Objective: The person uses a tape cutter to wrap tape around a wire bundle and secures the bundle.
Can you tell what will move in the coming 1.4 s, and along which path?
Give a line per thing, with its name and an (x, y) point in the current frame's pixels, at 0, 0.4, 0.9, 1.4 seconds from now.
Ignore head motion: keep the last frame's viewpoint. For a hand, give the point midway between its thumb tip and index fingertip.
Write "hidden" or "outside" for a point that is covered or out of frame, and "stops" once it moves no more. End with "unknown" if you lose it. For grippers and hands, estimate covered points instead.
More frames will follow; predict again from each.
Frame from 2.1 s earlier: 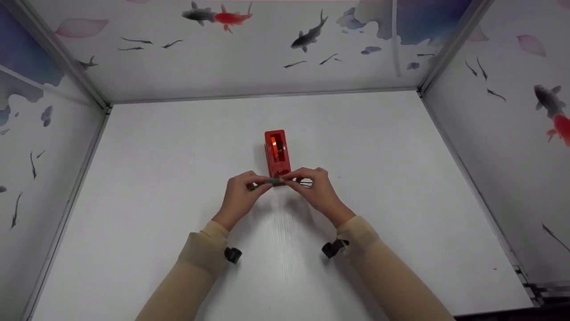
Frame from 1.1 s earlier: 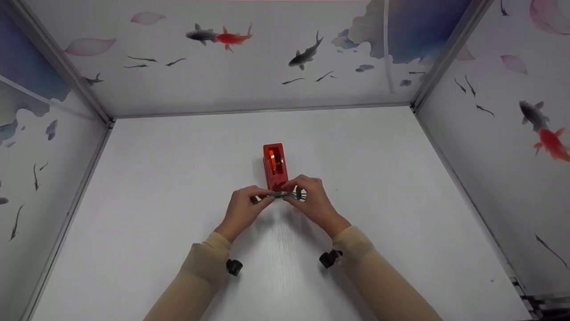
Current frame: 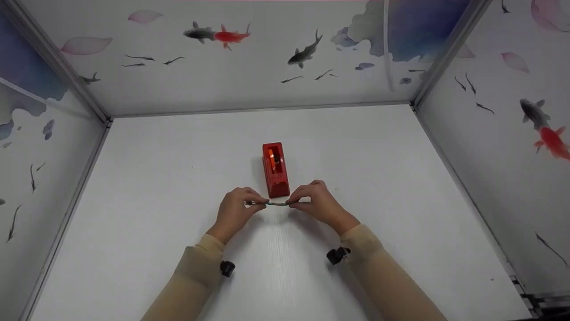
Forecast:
green wire bundle: (278, 204) (277, 218) stops
left hand: (271, 205) (269, 217) stops

